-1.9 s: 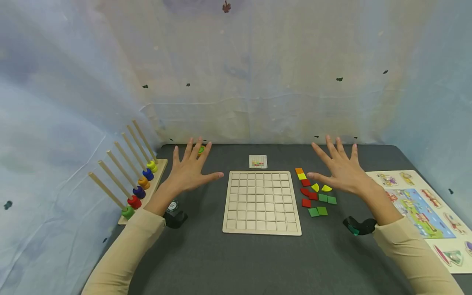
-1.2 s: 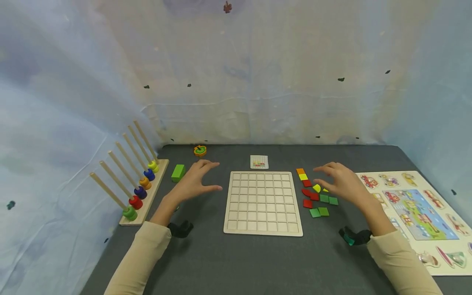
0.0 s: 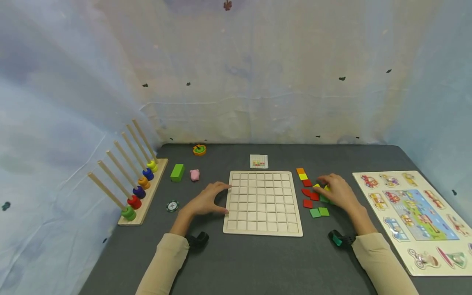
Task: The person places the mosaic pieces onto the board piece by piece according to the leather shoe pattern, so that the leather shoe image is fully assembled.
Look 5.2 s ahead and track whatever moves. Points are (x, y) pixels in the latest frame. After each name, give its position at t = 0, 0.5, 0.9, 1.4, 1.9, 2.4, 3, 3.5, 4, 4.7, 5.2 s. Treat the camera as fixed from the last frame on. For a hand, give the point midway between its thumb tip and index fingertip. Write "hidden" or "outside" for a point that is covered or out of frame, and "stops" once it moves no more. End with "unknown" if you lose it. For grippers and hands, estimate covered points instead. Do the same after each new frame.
yellow quarter-circle tile: (316, 186) (317, 186) (315, 184) (281, 185) (251, 192) (242, 199) stops
right hand: (314, 185) (314, 187) (311, 185) (278, 186) (246, 192) (238, 197) (237, 201) (241, 197) (292, 184) (326, 190) (322, 186)

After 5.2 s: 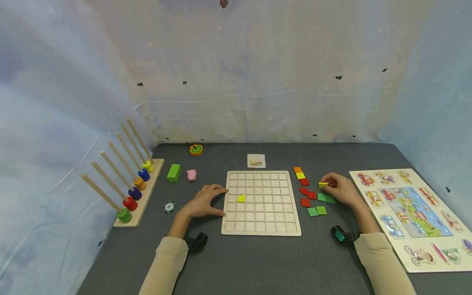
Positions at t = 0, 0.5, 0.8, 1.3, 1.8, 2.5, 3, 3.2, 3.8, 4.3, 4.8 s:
yellow quarter-circle tile: (323, 184) (288, 191) (267, 195) (260, 197) stops
orange square tile: (298, 170) (298, 170) (298, 170) (298, 170) (298, 170) (298, 170) (298, 170) (297, 170) (298, 170) (268, 174) (244, 204)
right hand: (320, 185) (285, 187) (264, 191) (255, 195) (254, 197) (285, 179) (296, 169) (296, 169) (295, 170) (264, 175) (240, 206)

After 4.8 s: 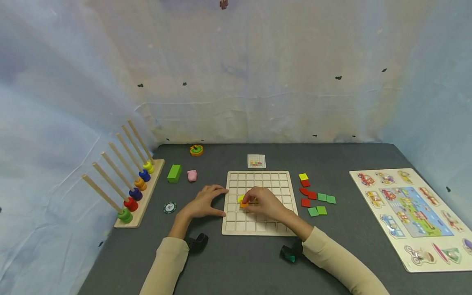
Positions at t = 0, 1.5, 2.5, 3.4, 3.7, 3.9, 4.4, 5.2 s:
yellow square tile: (303, 176) (303, 176) (302, 176) (256, 200) (252, 207) stops
right hand: (240, 207) (272, 181) (300, 177) (253, 202) (249, 209) (248, 211) (247, 210) (283, 189)

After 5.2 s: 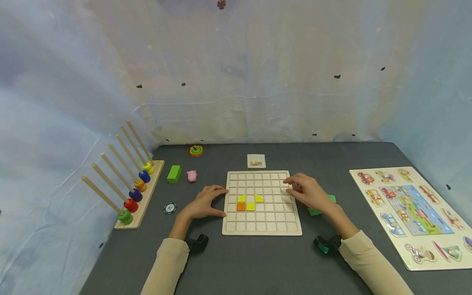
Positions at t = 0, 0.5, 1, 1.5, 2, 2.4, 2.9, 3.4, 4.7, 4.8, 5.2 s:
green square tile: (322, 196) (322, 196) (322, 196) (322, 196) (288, 194) (255, 207) (241, 217) stops
right hand: (283, 189) (312, 195) (320, 199) (319, 197) (286, 196) (252, 210) (238, 221) (238, 220) (312, 195) stops

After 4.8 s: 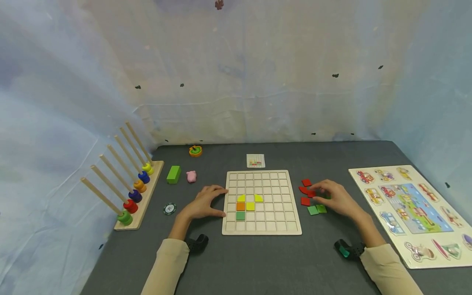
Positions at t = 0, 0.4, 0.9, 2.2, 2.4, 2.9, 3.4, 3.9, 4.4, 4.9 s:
red square tile: (310, 193) (311, 193) (293, 190) (250, 216) stops
red square tile: (305, 201) (305, 201) (305, 201) (305, 201) (305, 201) (305, 201) (305, 201) (305, 200) (284, 202) (262, 215)
right hand: (310, 195) (309, 195) (290, 193) (248, 220) (250, 216) (282, 194) (300, 201) (300, 202) (279, 204) (258, 218)

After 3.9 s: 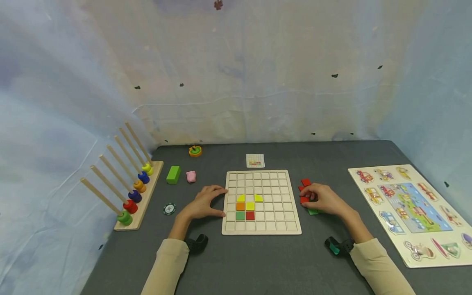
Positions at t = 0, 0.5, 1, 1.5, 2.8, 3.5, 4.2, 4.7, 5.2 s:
red square tile: (305, 200) (284, 201) (261, 215) stops
lime green square tile: (321, 209) (321, 209) (321, 209) (321, 209) (321, 209) (320, 207) (290, 198) (271, 215) (270, 215)
right hand: (300, 201) (279, 203) (257, 218) (258, 219) (318, 195) (318, 208) (288, 201) (268, 217) (267, 217)

